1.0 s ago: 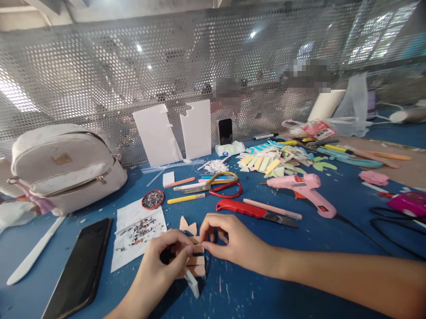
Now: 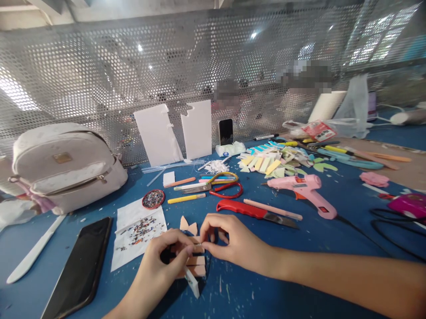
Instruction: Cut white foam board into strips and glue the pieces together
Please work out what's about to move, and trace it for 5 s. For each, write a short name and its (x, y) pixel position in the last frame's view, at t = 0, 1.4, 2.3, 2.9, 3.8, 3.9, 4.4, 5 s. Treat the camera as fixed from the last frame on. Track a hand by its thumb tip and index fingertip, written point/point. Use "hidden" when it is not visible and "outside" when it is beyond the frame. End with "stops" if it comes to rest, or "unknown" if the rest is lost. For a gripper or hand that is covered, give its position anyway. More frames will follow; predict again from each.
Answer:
peach foam fish-skeleton craft: (194, 257) (193, 257) (194, 257) (194, 257) (194, 255) (195, 255) (191, 254) (190, 249)
left hand: (193, 243)/(194, 255) (194, 243)/(194, 255) (193, 244)/(195, 255) (192, 243)/(193, 255) (192, 242)/(193, 255) (192, 243)/(193, 255) (186, 237)/(186, 254) (182, 237)/(180, 254)
right hand: (206, 244)/(204, 244) (203, 245)/(202, 246) (205, 244)/(202, 245) (205, 244)/(203, 245) (210, 233)/(204, 236) (211, 232)/(205, 235) (210, 228)/(205, 234) (208, 231)/(204, 240)

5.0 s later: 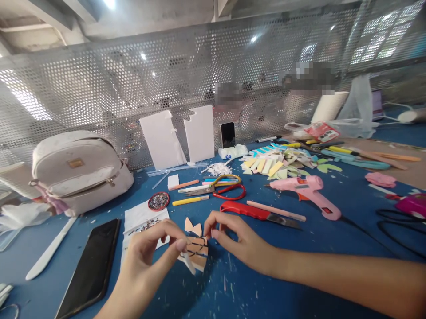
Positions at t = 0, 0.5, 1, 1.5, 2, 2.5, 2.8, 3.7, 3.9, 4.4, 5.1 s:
peach foam fish-skeleton craft: (195, 247) (196, 253) (195, 253) (194, 255) (194, 256) (193, 255) (193, 255) (195, 259) (196, 259) (196, 258) (196, 252)
left hand: (187, 235)/(185, 252) (193, 244)/(195, 257) (188, 240)/(192, 252) (187, 238)/(189, 251) (188, 238)/(188, 252) (187, 239)/(188, 253) (188, 238)/(187, 253) (192, 243)/(194, 258) (191, 244)/(194, 257) (193, 244)/(195, 258) (190, 232)/(191, 246)
right hand: (211, 231)/(207, 239) (208, 251)/(203, 241) (213, 235)/(206, 238) (216, 240)/(206, 246) (217, 243)/(208, 254) (216, 246)/(208, 258) (215, 244)/(207, 257) (204, 251)/(205, 251) (205, 247)/(206, 247) (207, 245)/(207, 246) (206, 243)/(204, 242)

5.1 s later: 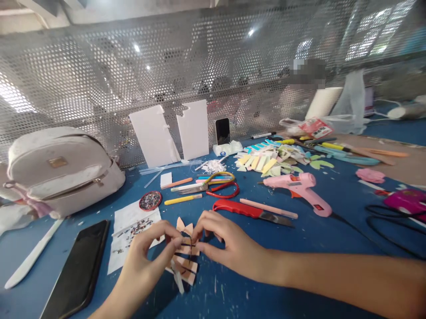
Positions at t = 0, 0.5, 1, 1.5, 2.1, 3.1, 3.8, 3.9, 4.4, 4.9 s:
peach foam fish-skeleton craft: (186, 254) (186, 258) (185, 253) (181, 232) (226, 285) (211, 257) stops
left hand: (180, 234)/(181, 248) (186, 238)/(188, 254) (178, 234)/(178, 247) (170, 200)/(172, 209) (172, 196)/(161, 210) (189, 218)/(190, 226) (192, 230)/(193, 240) (192, 231)/(194, 242) stops
right hand: (197, 245)/(194, 244) (193, 251)/(195, 246) (194, 239)/(193, 235) (202, 231)/(190, 202) (225, 238)/(198, 232) (211, 206)/(198, 214) (202, 235)/(201, 236) (202, 233)/(202, 236) (201, 229)/(201, 233) (202, 230)/(203, 232)

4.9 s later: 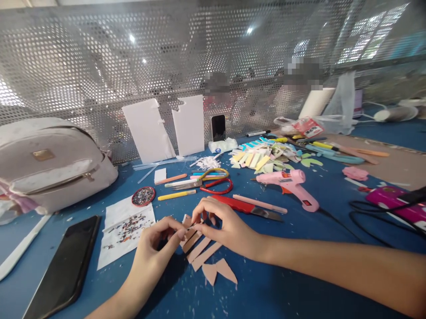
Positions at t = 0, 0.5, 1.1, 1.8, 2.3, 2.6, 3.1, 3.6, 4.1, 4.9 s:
yellow pen-shaped tool: (177, 195) (177, 195) (177, 195) (177, 195) (177, 195) (177, 195) (177, 195) (177, 195) (177, 195) (182, 183)
left hand: (185, 226)/(186, 238) (186, 226)/(187, 238) (185, 227)/(187, 235) (187, 231)/(185, 228) (185, 229)/(185, 232) (185, 228)/(186, 232) (185, 228)/(186, 234) (180, 230)/(183, 239) (176, 228)/(179, 235) (170, 221)/(172, 228)
right hand: (195, 225)/(196, 226) (195, 224)/(198, 228) (195, 223)/(198, 226) (196, 223)/(197, 226) (195, 224)/(196, 227) (196, 224)/(196, 227) (196, 224)/(197, 228) (197, 227)/(195, 230) (199, 206)/(191, 209) (189, 183)/(189, 181)

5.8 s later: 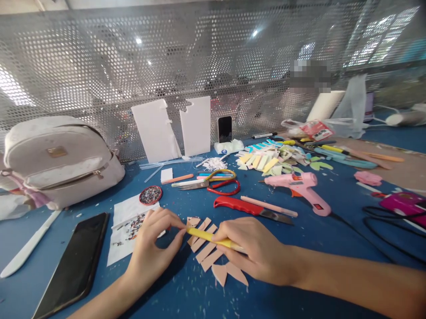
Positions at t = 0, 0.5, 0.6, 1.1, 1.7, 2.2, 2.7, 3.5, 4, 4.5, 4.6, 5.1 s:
left hand: (182, 226)/(185, 233) (182, 226)/(186, 234) (182, 226)/(186, 234) (183, 227)/(187, 233) (183, 227)/(187, 234) (183, 226)/(186, 232) (184, 225)/(186, 232) (184, 227)/(188, 234) (188, 227)/(188, 231) (194, 235)/(195, 221) (194, 236)/(198, 218) (192, 236)/(201, 221)

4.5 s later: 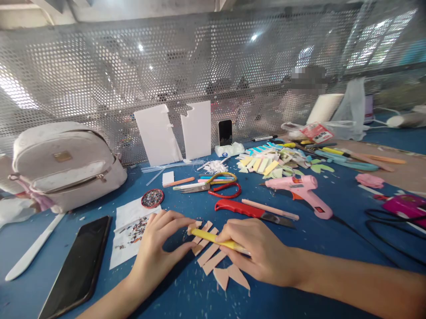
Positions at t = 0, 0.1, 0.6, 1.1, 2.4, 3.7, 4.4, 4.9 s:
left hand: (195, 238)/(197, 224) (195, 239)/(199, 221) (194, 239)/(202, 225) (193, 237)/(200, 224) (187, 232)/(201, 221) (189, 235)/(202, 227) (189, 232)/(198, 223) (191, 236)/(202, 229)

